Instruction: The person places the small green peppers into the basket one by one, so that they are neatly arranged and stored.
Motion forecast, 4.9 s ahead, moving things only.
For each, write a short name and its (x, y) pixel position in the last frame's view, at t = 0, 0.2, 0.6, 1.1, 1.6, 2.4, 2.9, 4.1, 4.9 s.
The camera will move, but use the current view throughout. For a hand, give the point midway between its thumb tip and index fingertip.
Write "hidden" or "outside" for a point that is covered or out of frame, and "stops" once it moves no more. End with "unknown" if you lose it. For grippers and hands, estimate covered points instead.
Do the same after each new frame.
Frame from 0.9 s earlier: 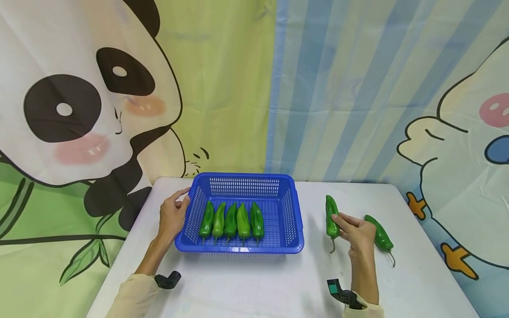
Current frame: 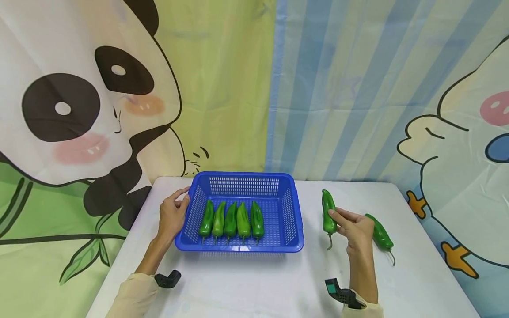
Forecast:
green pepper: (328, 212) (326, 210) (319, 208) (313, 206) (301, 205) (285, 203) (275, 202) (271, 204) (267, 210)
right hand: (333, 212) (330, 210) (323, 207) (317, 205) (304, 204) (287, 203) (277, 202) (267, 205) (264, 211)

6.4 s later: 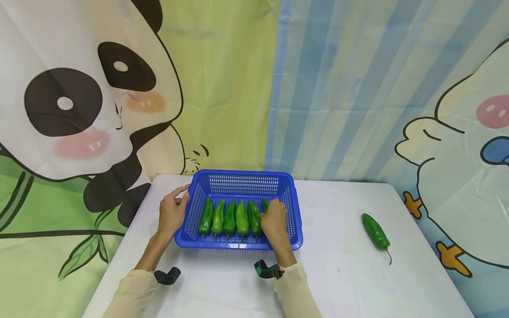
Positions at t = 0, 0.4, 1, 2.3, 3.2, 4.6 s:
green pepper: (266, 209) (271, 210) (277, 216) stops
right hand: (263, 212) (267, 212) (281, 203) (329, 205) (353, 213) (377, 228)

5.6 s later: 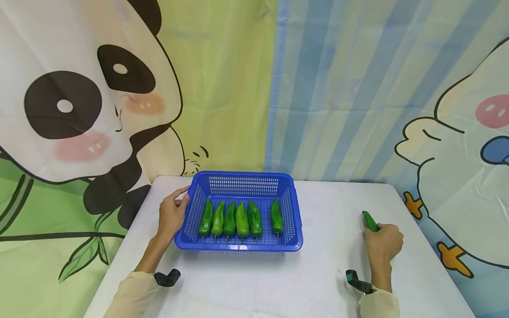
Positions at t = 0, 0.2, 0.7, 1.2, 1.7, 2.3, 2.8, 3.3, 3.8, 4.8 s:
green pepper: (371, 224) (370, 223) (360, 222) (353, 218) (346, 214) (338, 213) (331, 207) (320, 202) (306, 201) (274, 202)
right hand: (375, 228) (373, 226) (361, 223) (355, 219) (349, 215) (342, 213) (335, 208) (324, 203) (309, 201) (273, 201)

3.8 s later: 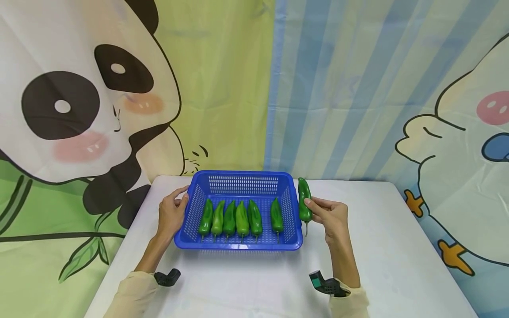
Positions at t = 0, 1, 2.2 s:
green pepper: (305, 201) (273, 201) (265, 206)
right hand: (308, 200) (273, 200) (259, 211)

